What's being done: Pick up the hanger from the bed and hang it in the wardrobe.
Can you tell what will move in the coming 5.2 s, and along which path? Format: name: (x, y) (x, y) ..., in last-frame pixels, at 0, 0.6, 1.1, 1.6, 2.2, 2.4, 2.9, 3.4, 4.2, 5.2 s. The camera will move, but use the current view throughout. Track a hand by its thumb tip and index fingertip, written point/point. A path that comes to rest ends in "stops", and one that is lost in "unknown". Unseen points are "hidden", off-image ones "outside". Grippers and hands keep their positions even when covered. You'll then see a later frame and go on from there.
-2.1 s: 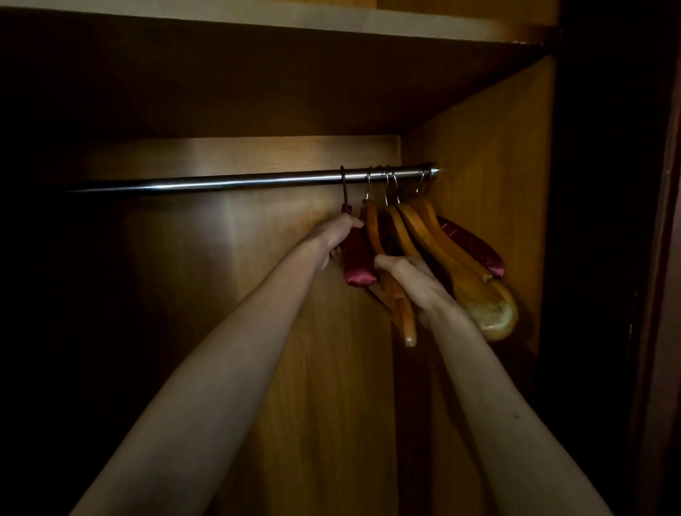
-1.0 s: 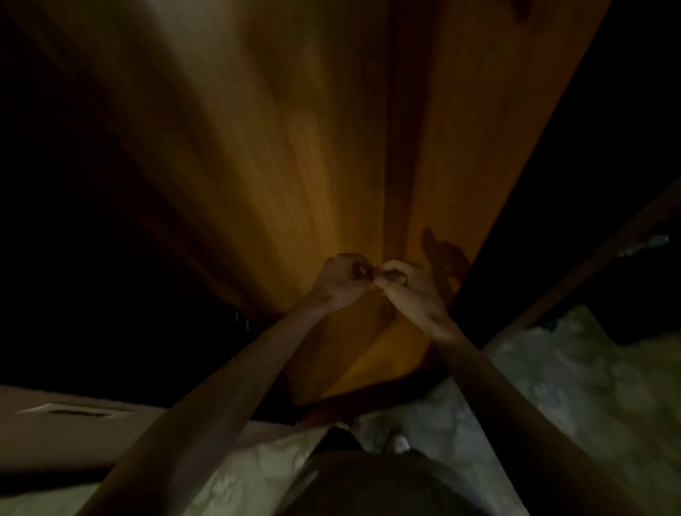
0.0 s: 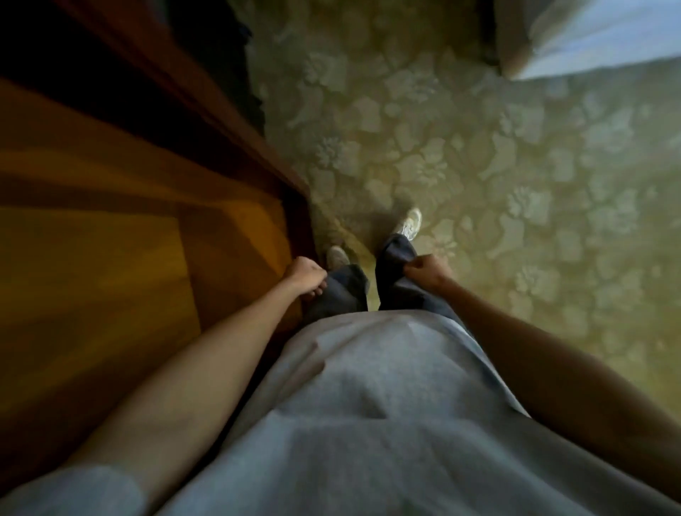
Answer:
left hand: (322, 274)/(325, 281) (493, 262)/(489, 270) (545, 198)/(545, 209) outside outside outside outside outside outside outside
right hand: (408, 272)/(409, 279) (505, 360)/(495, 364) (643, 252)/(631, 254) outside outside outside outside outside outside outside

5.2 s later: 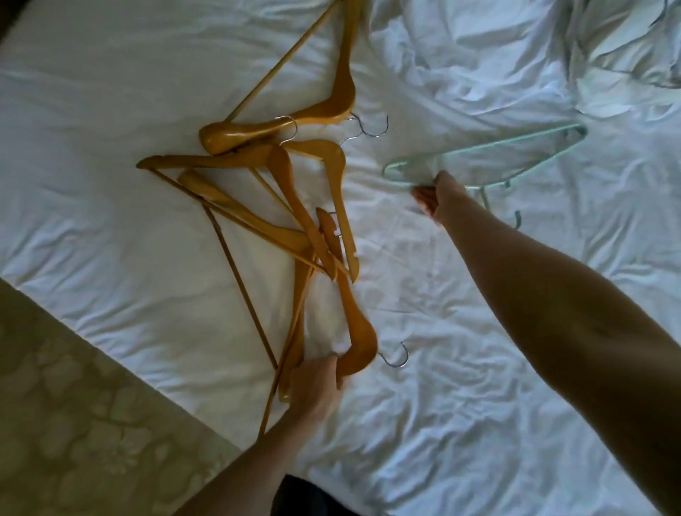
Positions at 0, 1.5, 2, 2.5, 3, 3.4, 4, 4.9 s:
reddish-brown wooden hanger: (362, 340) outside outside outside hidden outside hidden hidden
left hand: (348, 366)/(339, 355) outside unknown

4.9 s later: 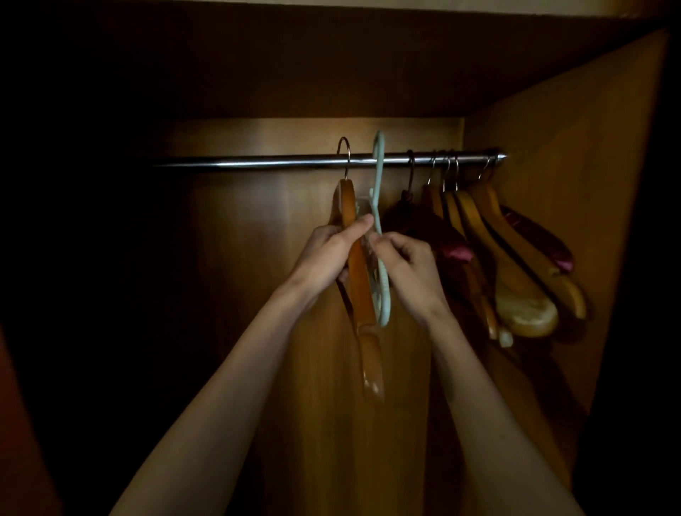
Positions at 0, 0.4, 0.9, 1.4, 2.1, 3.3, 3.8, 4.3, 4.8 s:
reddish-brown wooden hanger: (358, 266) (377, 255) (394, 251) (399, 266) (450, 301) hidden hidden hidden hidden
pale green plastic hanger: (380, 239) (385, 220) (401, 225) (405, 240) hidden hidden hidden hidden hidden
left hand: (370, 215)/(375, 249) (383, 203)/(386, 234) (401, 203)/(399, 232) (395, 212)/(397, 244) (386, 484)/outside outside unknown
right hand: (374, 233)/(363, 254) (381, 217)/(376, 241) (395, 223)/(391, 245) (408, 234)/(401, 248) outside unknown

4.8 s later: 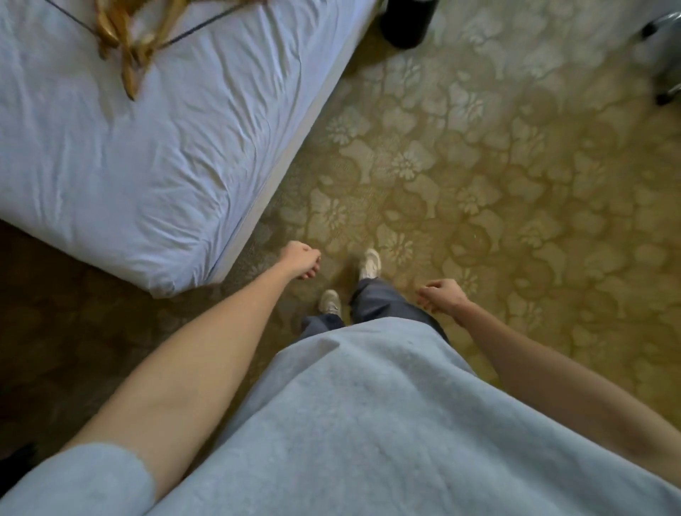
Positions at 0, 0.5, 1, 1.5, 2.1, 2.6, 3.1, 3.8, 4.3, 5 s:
slim wooden hanger: (122, 37) (122, 37) (122, 37) (122, 37) (122, 37) (122, 37) (126, 29) outside outside outside
wide-shouldered wooden hanger: (170, 19) (170, 19) (170, 19) (170, 19) (170, 19) (170, 19) (202, 14) outside outside outside
left hand: (316, 256)/(320, 265) (357, 79)/(361, 86) (309, 45)/(312, 53) outside outside outside outside/(147, 19) outside outside outside
right hand: (421, 292)/(419, 303) (452, 148)/(451, 153) outside outside outside outside (225, 1)/(226, 1) outside outside outside

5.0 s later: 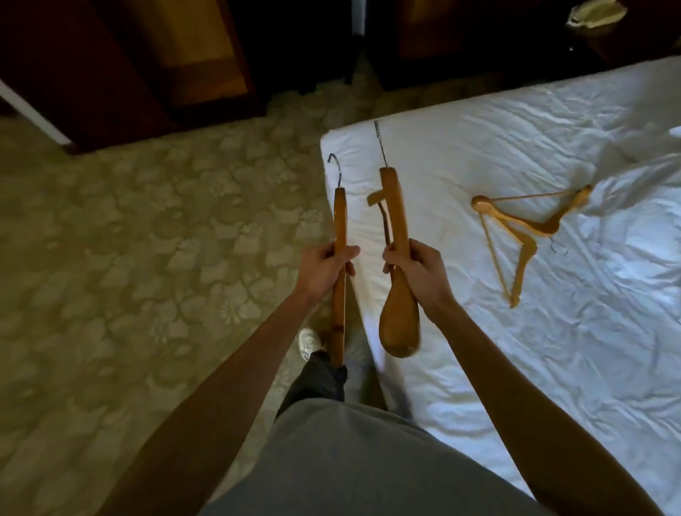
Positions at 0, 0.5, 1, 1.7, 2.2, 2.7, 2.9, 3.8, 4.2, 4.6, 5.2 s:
slim wooden hanger: (339, 266) (180, 150) (136, 54) outside outside outside outside outside outside outside outside
wide-shouldered wooden hanger: (399, 255) (224, 115) (168, 24) outside outside outside outside outside outside outside outside
left hand: (356, 249)/(354, 265) (188, 126)/(190, 141) (140, 30)/(144, 44) outside outside outside outside outside outside outside outside
right hand: (388, 255)/(385, 256) (198, 103)/(202, 111) (144, 10)/(147, 17) outside outside outside outside outside outside outside outside

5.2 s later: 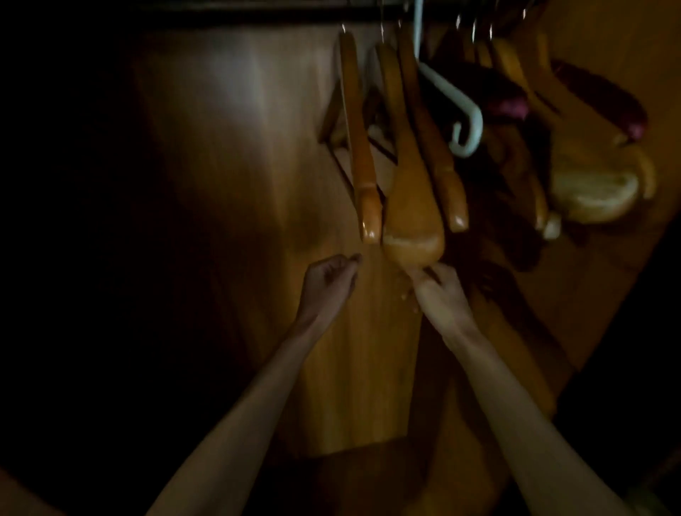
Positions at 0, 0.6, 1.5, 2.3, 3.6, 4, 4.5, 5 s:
left hand: (356, 262)/(353, 285) (446, 494)/(432, 495) outside unknown
right hand: (403, 261)/(395, 273) (436, 487)/(438, 494) outside unknown

